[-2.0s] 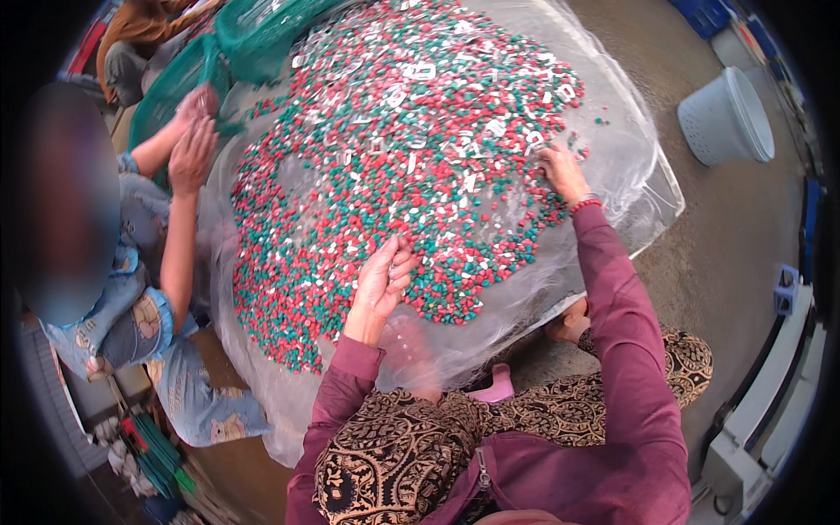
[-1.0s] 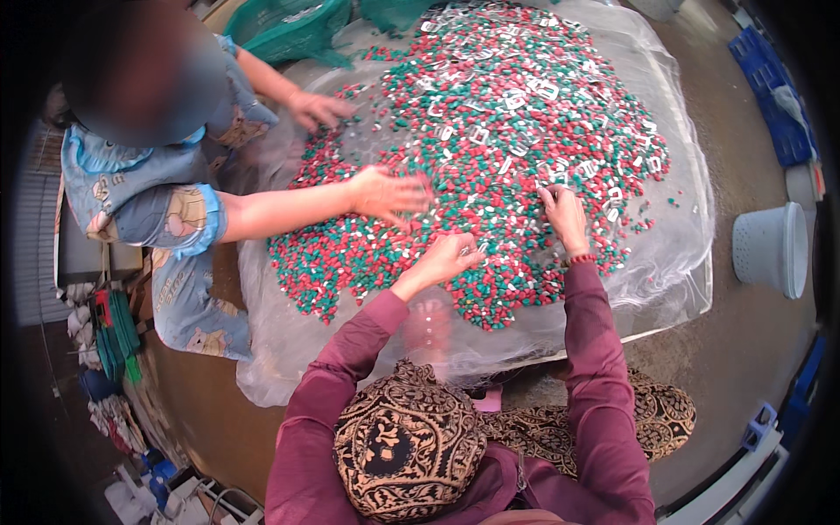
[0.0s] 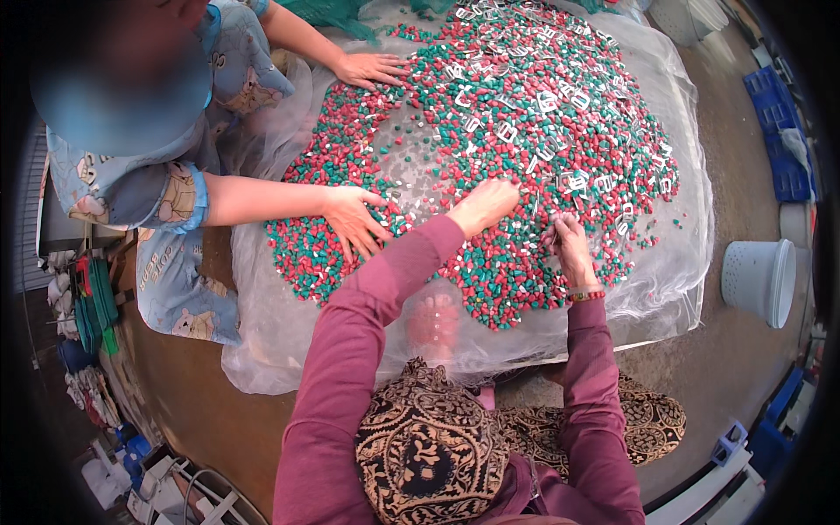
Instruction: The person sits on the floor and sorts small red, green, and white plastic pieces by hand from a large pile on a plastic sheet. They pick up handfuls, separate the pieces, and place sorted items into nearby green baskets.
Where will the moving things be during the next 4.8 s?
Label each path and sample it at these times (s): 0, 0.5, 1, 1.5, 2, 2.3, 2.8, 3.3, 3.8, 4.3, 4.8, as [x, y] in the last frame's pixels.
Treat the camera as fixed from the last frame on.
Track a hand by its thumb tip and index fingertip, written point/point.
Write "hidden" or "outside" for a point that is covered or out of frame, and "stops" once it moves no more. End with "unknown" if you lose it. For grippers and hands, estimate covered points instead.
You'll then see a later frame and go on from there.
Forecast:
handful of small silver metal pieces: hidden [461, 226] [470, 237] [478, 250] [489, 253] [495, 254] [503, 256] [491, 220] [493, 95] hidden hidden
left hand: [505, 200]/[502, 199] [482, 211]/[495, 218] [528, 238]/[529, 235] [486, 234]/[490, 242] [503, 266]/[490, 255] [508, 235]/[502, 238] [502, 225]/[515, 229] [486, 193]/[502, 189] [485, 68]/[498, 63] outside [523, 76]/[527, 87]
right hand: [558, 212]/[551, 223] [534, 226]/[538, 229] [592, 257]/[589, 271] [562, 245]/[562, 241] [585, 263]/[578, 268] [596, 254]/[578, 262] [537, 237]/[529, 250] [619, 236]/[599, 232] [618, 247]/[599, 243] [651, 247]/[644, 238] [597, 159]/[631, 165]

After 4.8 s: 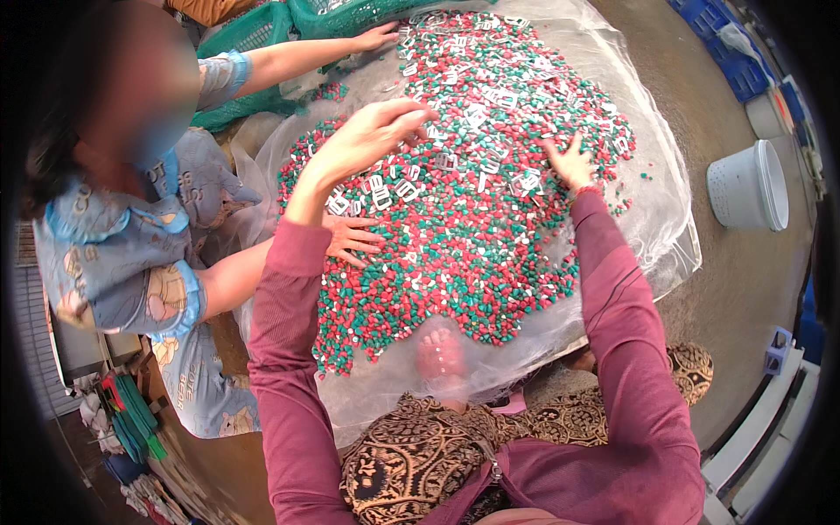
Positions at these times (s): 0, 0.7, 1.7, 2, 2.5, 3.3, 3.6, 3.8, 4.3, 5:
handful of silver buckles: hidden hidden [503, 265] [518, 266] [539, 266] [507, 272] [549, 281] [553, 273] [525, 253] [533, 253]
left hand: [423, 114]/[435, 119] [449, 253]/[449, 241] [446, 270]/[448, 252] [450, 269]/[431, 272] [426, 253]/[435, 256] [435, 262]/[435, 262] [470, 239]/[477, 233] [486, 227]/[490, 222] [414, 234]/[420, 238] [465, 227]/[451, 222]
right hand: [542, 145]/[579, 135] [516, 247]/[505, 229] [506, 268]/[498, 261] [514, 254]/[519, 260] [535, 252]/[535, 253] [509, 272]/[507, 272] [554, 257]/[535, 245] [560, 254]/[542, 244] [535, 251]/[519, 223] [508, 255]/[518, 245]

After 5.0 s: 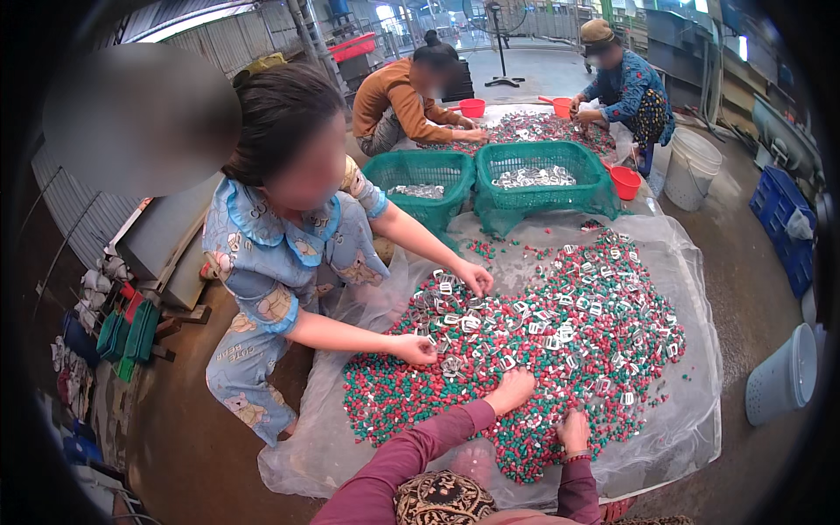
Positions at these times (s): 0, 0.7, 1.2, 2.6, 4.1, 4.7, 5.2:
handful of silver buckles: [580, 419] [585, 425] [581, 422] [552, 387] hidden [554, 435] [538, 431]
left hand: [536, 390]/[527, 382] [516, 407]/[512, 395] [495, 378]/[494, 365] [492, 368]/[491, 366] [563, 432]/[561, 421] [494, 357]/[490, 355] [518, 391]/[514, 371]
right hand: [558, 425]/[569, 419] [581, 419]/[581, 419] [593, 411]/[581, 398] [549, 386]/[555, 384] [570, 419]/[553, 409] [570, 420]/[557, 414] [558, 415]/[540, 409]

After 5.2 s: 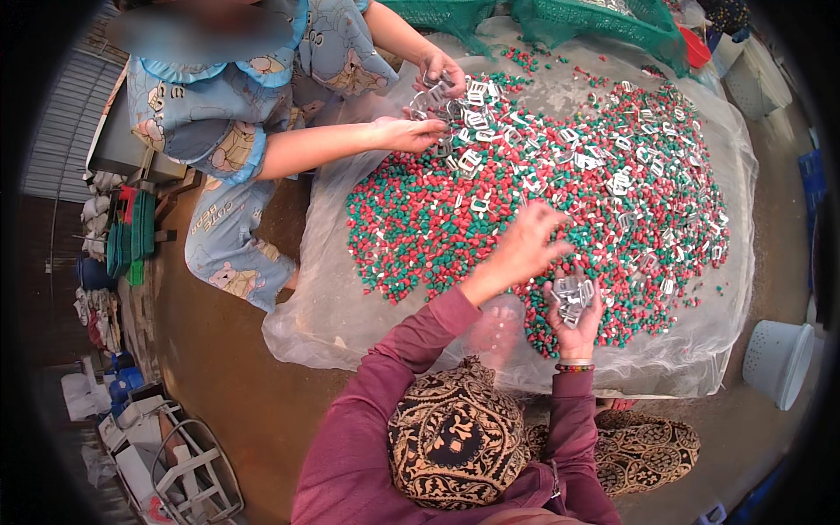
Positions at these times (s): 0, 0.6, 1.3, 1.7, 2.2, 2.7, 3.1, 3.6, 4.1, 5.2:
handful of silver buckles: [572, 298] [587, 307] [591, 309] [581, 309] [596, 321] [586, 309] [591, 317] [568, 299] [618, 301] [606, 199]
left hand: [561, 246]/[559, 219] [540, 243]/[541, 233] [506, 229]/[507, 201] [521, 205]/[521, 203] [544, 181]/[542, 169] [517, 175]/[522, 160] [526, 195]/[528, 182] [580, 277]/[582, 262] [568, 215]/[578, 204] [549, 219]/[553, 201]
right hand: [597, 283]/[579, 271] [606, 301]/[598, 282] [607, 305]/[603, 285] [596, 299]/[589, 277] [614, 314]/[609, 292] [602, 304]/[594, 283] [604, 308]/[598, 286] [593, 279]/[579, 267] [638, 286]/[631, 272] [632, 175]/[615, 164]

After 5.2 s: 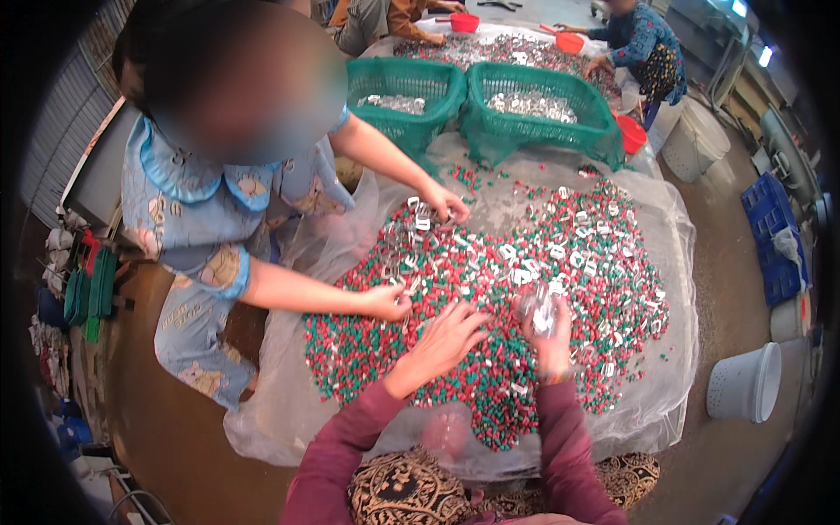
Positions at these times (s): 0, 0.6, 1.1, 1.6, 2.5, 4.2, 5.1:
handful of silver buckles: hidden hidden hidden hidden [609, 376] [575, 391] [576, 379]
left hand: [486, 339]/[489, 323] [482, 350]/[493, 331] [527, 410]/[538, 407] [481, 341]/[495, 334] [538, 353]/[548, 350] [545, 319]/[545, 321] [531, 356]/[553, 335]
right hand: [562, 285]/[547, 277] [610, 252]/[608, 250] [626, 364]/[626, 349] [568, 358]/[579, 342] [599, 375]/[608, 366] [595, 377]/[589, 363] [613, 378]/[596, 351]

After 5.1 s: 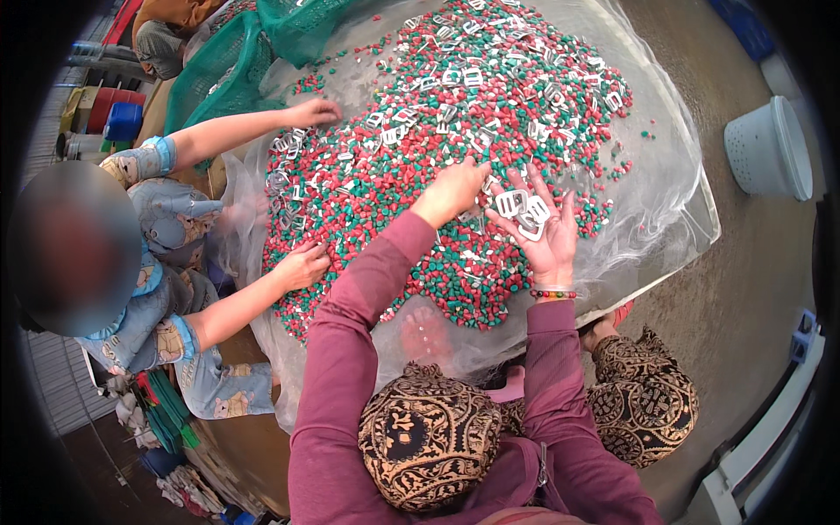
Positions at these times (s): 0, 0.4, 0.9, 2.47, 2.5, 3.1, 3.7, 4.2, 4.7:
handful of silver buckles: [522, 211] [557, 225] hidden [558, 224] [549, 224] [526, 223] [487, 245] [438, 226] hidden
left hand: [473, 204]/[485, 169] [436, 180]/[435, 156] [484, 186]/[465, 176] [464, 166]/[468, 156] [478, 162]/[482, 151] [457, 166]/[441, 168] [472, 214]/[478, 189] [402, 255]/[404, 242] [408, 266]/[409, 247]
right hand: [575, 190]/[530, 165] [575, 196]/[555, 183] [519, 138]/[519, 124] [531, 209]/[541, 217] [526, 215]/[536, 223] [533, 201]/[532, 198] [506, 218]/[480, 206] [459, 196]/[444, 200] [415, 55]/[401, 50]

